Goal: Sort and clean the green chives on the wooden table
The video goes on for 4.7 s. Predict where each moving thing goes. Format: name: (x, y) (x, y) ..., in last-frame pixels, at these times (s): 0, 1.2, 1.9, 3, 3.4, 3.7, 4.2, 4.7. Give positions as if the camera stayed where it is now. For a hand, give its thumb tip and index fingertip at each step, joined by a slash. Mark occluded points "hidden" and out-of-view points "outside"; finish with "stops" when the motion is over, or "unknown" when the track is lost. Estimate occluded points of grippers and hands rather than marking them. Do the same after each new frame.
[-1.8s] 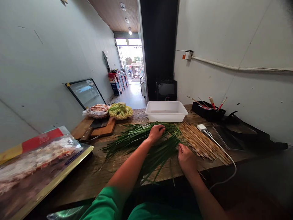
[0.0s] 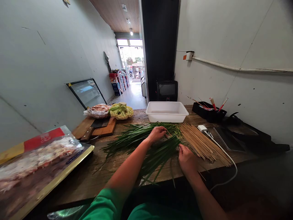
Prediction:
left hand: (167, 132)/(168, 132) (167, 133)/(169, 135) (164, 137)/(163, 136) (164, 132)/(167, 130) (165, 131)/(167, 132) (165, 130)/(167, 130) (168, 133)/(168, 132) (164, 137)/(166, 136)

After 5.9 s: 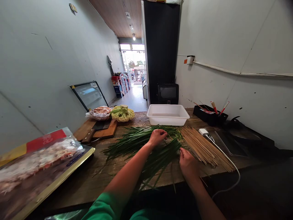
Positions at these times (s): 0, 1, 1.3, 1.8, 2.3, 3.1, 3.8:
single chive stalk: (166, 134) (166, 134) (166, 135) (171, 141) hidden hidden hidden
left hand: (167, 134)/(168, 136) (167, 134)/(168, 135) (166, 135)/(169, 135) (170, 142)/(174, 141) (163, 140)/(162, 139) (163, 136)/(165, 135) (166, 135)/(166, 136)

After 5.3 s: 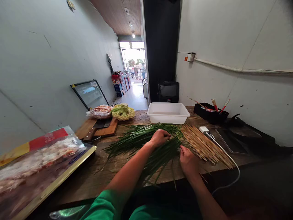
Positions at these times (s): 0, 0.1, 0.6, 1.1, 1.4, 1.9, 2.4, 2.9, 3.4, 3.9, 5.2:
single chive stalk: hidden hidden hidden (164, 131) (165, 131) (165, 131) (166, 132) (164, 132) (165, 132) (166, 132) (170, 136)
left hand: (169, 138)/(172, 137) (170, 140)/(175, 141) (166, 138)/(164, 138) (163, 133)/(167, 130) (166, 130)/(167, 134) (166, 131)/(167, 131) (165, 133)/(167, 132) (164, 133)/(166, 134) (166, 132)/(166, 132) (166, 133)/(168, 132) (169, 137)/(172, 136)

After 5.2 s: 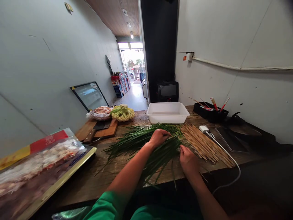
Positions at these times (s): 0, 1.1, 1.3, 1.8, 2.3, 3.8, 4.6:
single chive stalk: hidden hidden hidden (163, 131) (165, 132) (170, 138) hidden
left hand: (169, 137)/(172, 136) (164, 142)/(166, 143) (163, 142)/(165, 142) (164, 132)/(166, 133) (164, 133)/(167, 131) (170, 138)/(172, 138) (161, 132)/(162, 133)

